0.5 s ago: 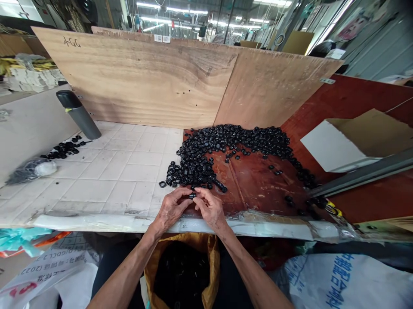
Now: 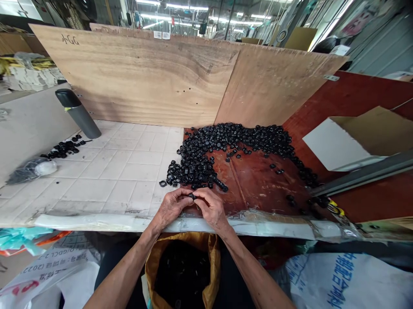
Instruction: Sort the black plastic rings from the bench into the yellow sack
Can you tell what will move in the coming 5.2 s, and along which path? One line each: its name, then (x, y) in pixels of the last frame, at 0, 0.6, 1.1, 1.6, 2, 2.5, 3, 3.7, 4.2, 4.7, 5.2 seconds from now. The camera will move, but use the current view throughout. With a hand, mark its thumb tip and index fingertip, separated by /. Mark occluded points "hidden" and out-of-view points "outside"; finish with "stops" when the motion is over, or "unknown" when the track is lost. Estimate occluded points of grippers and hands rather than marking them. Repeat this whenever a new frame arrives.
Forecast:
black plastic ring: hidden hidden hidden hidden hidden (204, 193) (194, 194) (189, 197) stops
left hand: (193, 199)/(194, 195) (192, 198)/(193, 195) (194, 204)/(194, 201) (193, 190)/(197, 184) (171, 188)/(170, 179) (181, 197)/(182, 188) (187, 202)/(185, 194) stops
right hand: (198, 198)/(193, 195) (196, 197)/(196, 205) (194, 203)/(193, 202) (207, 192)/(206, 181) (194, 192)/(190, 188) (201, 195)/(199, 193) (194, 199)/(196, 196) (190, 201)/(189, 197) (189, 199)/(190, 204) (190, 198)/(187, 200) (192, 201)/(188, 196)

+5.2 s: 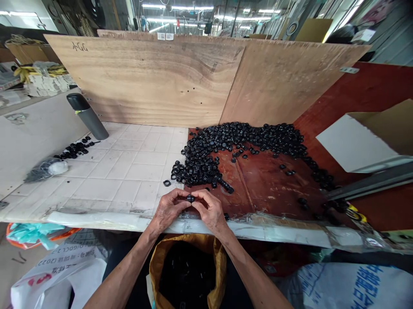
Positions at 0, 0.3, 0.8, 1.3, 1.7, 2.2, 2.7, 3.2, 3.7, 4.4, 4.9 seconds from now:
black plastic ring: (190, 198) (189, 200) (189, 197) (189, 198) (189, 197) (187, 197) (188, 197) (188, 198) (187, 198) (182, 242) hidden
black plastic ring: (192, 198) (191, 200) (192, 196) (191, 198) (191, 197) (189, 197) (190, 198) (191, 198) (189, 198) (184, 241) hidden
left hand: (192, 203)/(189, 197) (191, 204)/(189, 198) (190, 203)/(188, 198) (191, 203)/(189, 198) (190, 203)/(188, 197) (190, 202)/(188, 197) (190, 203)/(187, 197) (191, 202)/(189, 197) (191, 202)/(188, 198) (183, 252)/(183, 244) (169, 188)/(166, 181)
right hand: (196, 202)/(191, 196) (195, 197)/(192, 190) (193, 198)/(191, 199) (194, 202)/(191, 195) (195, 199)/(191, 195) (193, 198)/(190, 198) (194, 200)/(189, 197) (192, 200)/(190, 196) (193, 200)/(192, 201) (185, 244)/(186, 246) (187, 205)/(181, 204)

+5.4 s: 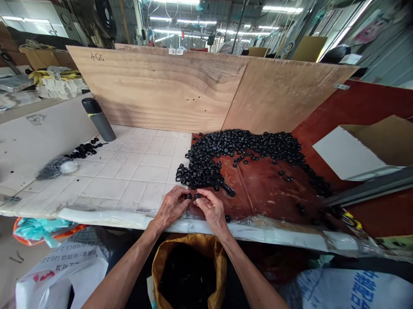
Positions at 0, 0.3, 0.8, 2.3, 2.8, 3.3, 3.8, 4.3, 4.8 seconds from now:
black plastic ring: (188, 196) (189, 196) (192, 196) (192, 199) (192, 197) (193, 206) hidden hidden hidden
black plastic ring: (197, 197) (196, 196) (194, 197) (193, 198) (194, 198) (194, 206) hidden hidden hidden
black plastic ring: (228, 218) (228, 218) (228, 218) (228, 218) (228, 218) (228, 218) (228, 218) (228, 218) (223, 205)
left hand: (187, 200)/(191, 195) (189, 200)/(189, 194) (191, 201)/(191, 194) (194, 203)/(193, 198) (193, 202)/(192, 197) (195, 210)/(195, 205) (188, 228)/(196, 222) (189, 242)/(196, 236) (194, 184)/(197, 182)
right hand: (197, 199)/(197, 192) (196, 200)/(197, 195) (196, 201)/(195, 197) (196, 199)/(196, 192) (195, 200)/(195, 206) (197, 203)/(196, 207) (193, 212)/(195, 225) (197, 229)/(198, 235) (218, 205)/(218, 201)

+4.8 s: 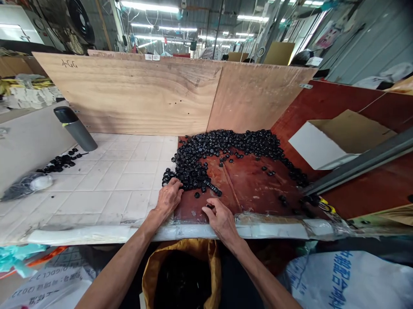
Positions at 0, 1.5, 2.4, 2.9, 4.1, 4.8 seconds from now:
black plastic ring: (210, 206) (181, 203) (179, 205) (180, 204) (179, 220) (177, 238)
left hand: (180, 189)/(183, 186) (180, 208)/(180, 204) (181, 209)/(181, 206) (179, 207)/(179, 204) (179, 227)/(179, 224) (175, 245)/(175, 242)
right hand: (205, 207)/(205, 203) (183, 205)/(182, 202) (182, 204)/(184, 212) (185, 206)/(182, 204) (183, 221)/(182, 226) (179, 243)/(180, 243)

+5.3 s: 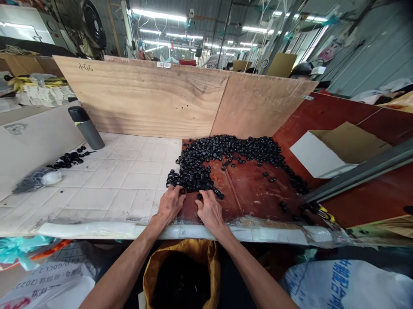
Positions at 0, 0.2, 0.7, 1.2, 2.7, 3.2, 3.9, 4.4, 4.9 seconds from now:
black plastic ring: (200, 197) (197, 198) (189, 200) (187, 199) (186, 200) (189, 209) (193, 235) hidden hidden
black plastic ring: hidden hidden (182, 201) (184, 199) (185, 200) (187, 209) (192, 235) hidden hidden
left hand: (183, 195)/(183, 189) (183, 196)/(184, 197) (188, 205)/(186, 199) (188, 204)/(187, 198) (186, 203)/(185, 198) (189, 214)/(187, 208) (184, 245)/(196, 244) (190, 188)/(191, 185) (189, 195)/(192, 194)
right hand: (200, 200)/(199, 193) (198, 200)/(195, 197) (190, 203)/(188, 198) (191, 202)/(188, 197) (191, 202)/(191, 208) (192, 209)/(189, 209) (191, 234)/(194, 242) (203, 196)/(202, 191) (203, 203)/(203, 200)

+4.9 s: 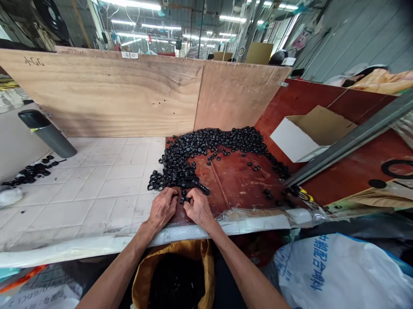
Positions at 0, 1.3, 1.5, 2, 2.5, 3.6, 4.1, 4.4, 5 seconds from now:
black plastic ring: (184, 200) (182, 196) (182, 196) (181, 196) (181, 199) (181, 196) (178, 229) hidden hidden
left hand: (173, 197)/(177, 196) (179, 200)/(181, 193) (182, 200)/(181, 195) (180, 200)/(182, 196) (183, 201)/(183, 197) (179, 199)/(181, 196) (172, 235)/(181, 225) (169, 215)/(168, 215) (172, 202)/(175, 195)
right hand: (189, 203)/(187, 200) (186, 197)/(186, 193) (185, 200)/(185, 195) (185, 199)/(182, 195) (183, 196)/(189, 204) (183, 200)/(185, 205) (181, 226)/(183, 234) (188, 210)/(185, 207) (182, 198)/(180, 194)

